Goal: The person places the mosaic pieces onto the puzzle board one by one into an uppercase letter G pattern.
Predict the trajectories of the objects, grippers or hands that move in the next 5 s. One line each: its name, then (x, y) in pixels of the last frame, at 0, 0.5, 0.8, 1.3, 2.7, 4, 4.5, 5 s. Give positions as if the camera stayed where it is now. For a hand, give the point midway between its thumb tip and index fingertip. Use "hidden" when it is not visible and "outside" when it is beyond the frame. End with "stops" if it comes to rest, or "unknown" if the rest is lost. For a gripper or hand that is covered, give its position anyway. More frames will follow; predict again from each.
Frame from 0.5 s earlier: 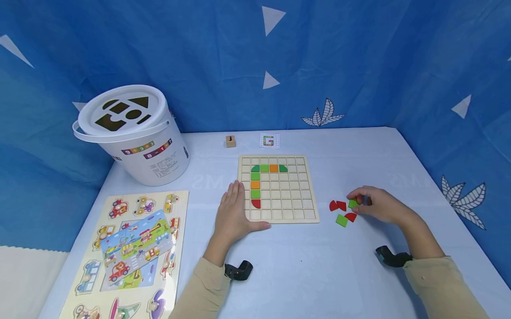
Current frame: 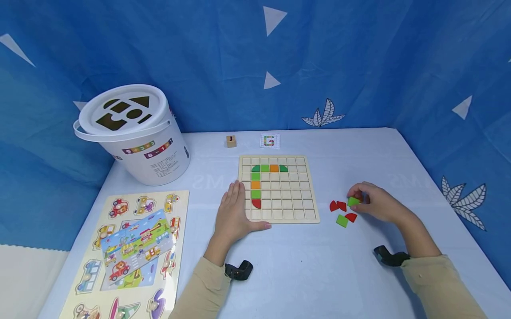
green square mosaic piece: (353, 202) (344, 192) (320, 189) (275, 199) (267, 204) stops
orange square mosaic piece: (359, 198) (359, 198) (359, 198) (359, 198) (359, 198) (358, 194) (320, 188) (282, 201)
right hand: (351, 205) (341, 195) (318, 191) (272, 201) (272, 207) (357, 197) (320, 190) (280, 203)

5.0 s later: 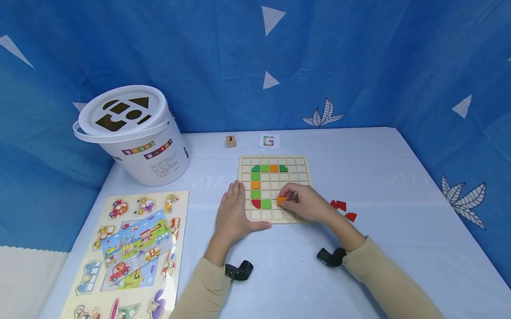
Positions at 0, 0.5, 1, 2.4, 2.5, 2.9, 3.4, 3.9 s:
right hand: (280, 203) (274, 206) (276, 208) (333, 205) stops

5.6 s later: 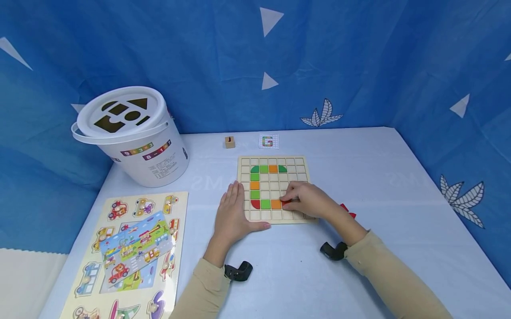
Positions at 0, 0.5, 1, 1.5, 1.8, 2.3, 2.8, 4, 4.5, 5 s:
green square mosaic piece: (341, 220) (341, 220) (341, 220) (341, 217) (340, 214) (311, 197) (286, 194) stops
right hand: (280, 207) (293, 205) (331, 222) (339, 221) (341, 218) (313, 200) (286, 196) (344, 196) (352, 207) (350, 218)

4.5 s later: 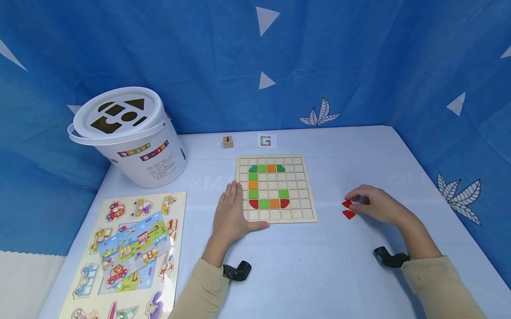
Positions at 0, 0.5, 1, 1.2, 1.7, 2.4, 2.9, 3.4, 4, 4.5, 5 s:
red quarter-circle mosaic piece: (349, 214) (349, 213) (336, 203) (320, 193) (286, 184) stops
red quarter-circle mosaic piece: (347, 204) (346, 203) (346, 203) (346, 203) (346, 203) (346, 203) (346, 203) (346, 203) (343, 204) (339, 202) (300, 187)
right hand: (350, 206) (348, 217) (337, 206) (320, 196) (285, 186) (284, 186) (306, 189) (343, 205) (342, 206) (341, 206) (304, 190)

